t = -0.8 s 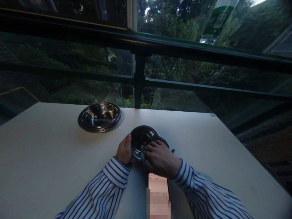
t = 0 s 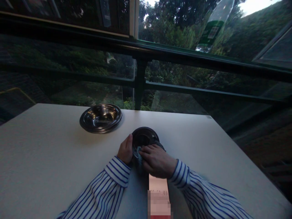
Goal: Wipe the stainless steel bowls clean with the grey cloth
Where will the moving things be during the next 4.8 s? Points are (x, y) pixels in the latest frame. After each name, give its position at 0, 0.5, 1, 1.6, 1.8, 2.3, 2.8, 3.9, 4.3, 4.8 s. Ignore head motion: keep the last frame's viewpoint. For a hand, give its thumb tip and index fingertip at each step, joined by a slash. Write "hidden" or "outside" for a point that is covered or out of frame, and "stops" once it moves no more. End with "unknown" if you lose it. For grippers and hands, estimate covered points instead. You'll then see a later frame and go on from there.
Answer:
small stainless steel bowl: (146, 143) (145, 142) (145, 144) (144, 144) (145, 144) (145, 145) (144, 149) stops
grey cloth: (144, 153) (144, 151) (145, 154) (151, 152) (155, 147) (152, 138) (143, 149) (141, 156) (140, 152) (139, 152)
left hand: (131, 134)/(138, 138) (130, 134)/(136, 138) (132, 134)/(139, 138) (131, 135)/(139, 139) (132, 135)/(139, 138) (132, 138)/(138, 139) (131, 140)/(135, 146) (131, 142)/(135, 141) stops
right hand: (142, 162)/(139, 156) (141, 163)/(136, 153) (144, 166)/(139, 155) (151, 161)/(146, 157) (158, 146)/(154, 143) (156, 141)/(153, 137) (146, 149)/(144, 148) (141, 160)/(141, 161) (140, 152)/(140, 153) (139, 156)/(139, 157)

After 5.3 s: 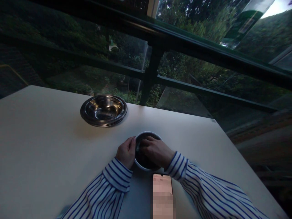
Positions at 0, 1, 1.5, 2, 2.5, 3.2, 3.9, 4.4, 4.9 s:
grey cloth: (143, 152) (148, 153) (144, 156) (144, 150) (145, 157) (145, 151) (148, 158) (145, 150) (146, 152)
right hand: (143, 153)/(143, 153) (150, 150)/(152, 152) (143, 155)/(144, 156) (145, 144)/(146, 146) (147, 159)/(145, 160) (145, 144)/(146, 146) (150, 157)/(149, 158) (143, 144)/(144, 145) unknown

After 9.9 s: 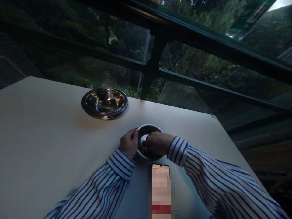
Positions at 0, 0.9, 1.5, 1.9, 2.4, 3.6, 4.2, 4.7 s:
grey cloth: (148, 149) (144, 145) (146, 141) (147, 146) (144, 144) hidden (148, 144) (150, 148)
right hand: (148, 149)/(148, 149) (142, 142)/(141, 144) (146, 136)/(145, 136) (149, 144)/(149, 145) (143, 143)/(142, 145) unknown

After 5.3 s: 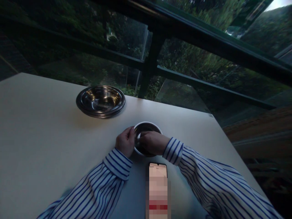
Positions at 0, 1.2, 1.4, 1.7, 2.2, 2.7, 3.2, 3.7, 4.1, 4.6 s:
grey cloth: (143, 146) (140, 140) (143, 146) (141, 138) (139, 139) (137, 139) (139, 141) (139, 143) stops
right hand: (143, 144)/(142, 145) (139, 138)/(138, 138) (141, 146)/(139, 146) (139, 134)/(137, 134) unknown

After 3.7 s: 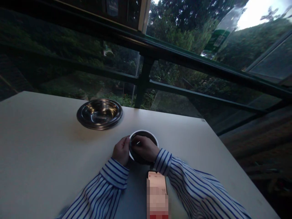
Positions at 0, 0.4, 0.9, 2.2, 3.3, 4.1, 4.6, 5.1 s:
grey cloth: (138, 152) (138, 152) (139, 153) (142, 158) (138, 146) (140, 150) (141, 143) (139, 145)
right hand: (133, 145)/(131, 143) (134, 144)/(131, 141) (133, 147)/(130, 145) (142, 157)/(141, 158) (137, 139)/(135, 138) (136, 148)/(132, 146) (139, 142)/(140, 143) (138, 144)/(138, 145)

